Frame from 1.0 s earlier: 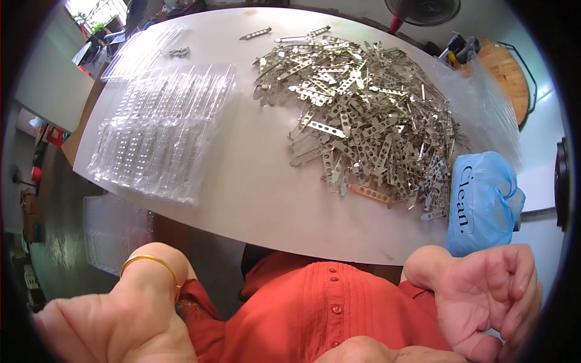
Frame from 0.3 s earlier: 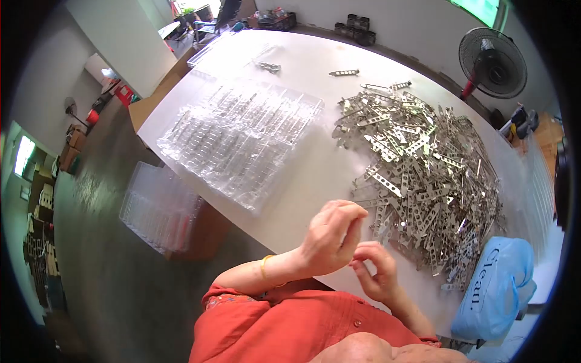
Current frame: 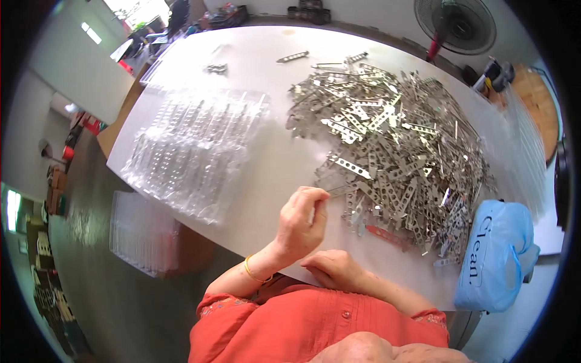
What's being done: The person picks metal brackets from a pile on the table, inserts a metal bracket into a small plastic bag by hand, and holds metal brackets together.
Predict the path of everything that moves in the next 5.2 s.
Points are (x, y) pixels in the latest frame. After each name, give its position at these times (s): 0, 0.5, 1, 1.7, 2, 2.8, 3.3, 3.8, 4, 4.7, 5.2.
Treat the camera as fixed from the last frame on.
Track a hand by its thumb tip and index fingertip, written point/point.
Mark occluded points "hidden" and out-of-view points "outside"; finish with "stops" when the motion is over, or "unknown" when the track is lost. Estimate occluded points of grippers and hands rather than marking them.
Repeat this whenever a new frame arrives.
perforated metal bracket: (334, 191) (334, 191) (334, 191) (334, 191) (334, 191) (334, 191) (332, 181) (334, 174) (356, 184) (363, 220) (378, 217)
left hand: (323, 201)/(325, 197) (265, 248)/(254, 230) (83, 326)/(71, 350) outside (184, 362)/outside (298, 204)/(288, 185) (332, 169)/(329, 162) (337, 172)/(338, 174) (356, 184)/(361, 189) (363, 213)/(365, 218) (361, 195)/(362, 199)
right hand: (314, 268)/(308, 263) (316, 267)/(312, 261) (315, 268)/(312, 263) (313, 267)/(310, 262) (314, 268)/(310, 261) (317, 268)/(312, 261) (316, 268)/(312, 263) (323, 263)/(317, 256) (349, 248)/(346, 242) (379, 218)/(379, 217) (379, 218)/(383, 220)

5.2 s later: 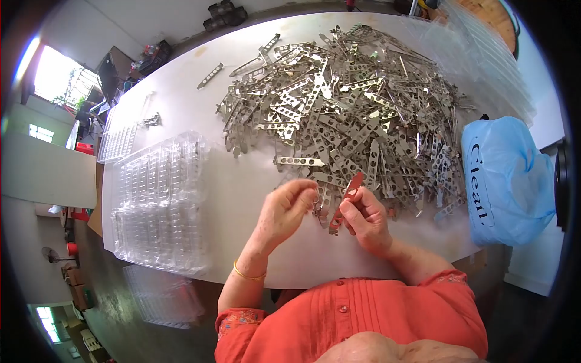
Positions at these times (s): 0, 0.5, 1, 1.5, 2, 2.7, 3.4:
perforated metal bracket: (300, 162) (306, 161) (303, 160) (297, 161) (326, 190) (333, 197) (328, 199)
left hand: (315, 192)/(320, 194) (293, 167)/(298, 160) (292, 167)/(294, 158) (297, 178)/(293, 172) (320, 189)/(325, 189) (328, 194)/(330, 198) (323, 197)/(322, 204)
right hand: (344, 207)/(349, 208) (341, 210)/(347, 212) (339, 210)/(344, 212) (342, 208)/(344, 209) (355, 199)/(353, 202) (351, 195)/(356, 195) (361, 186)/(353, 190)

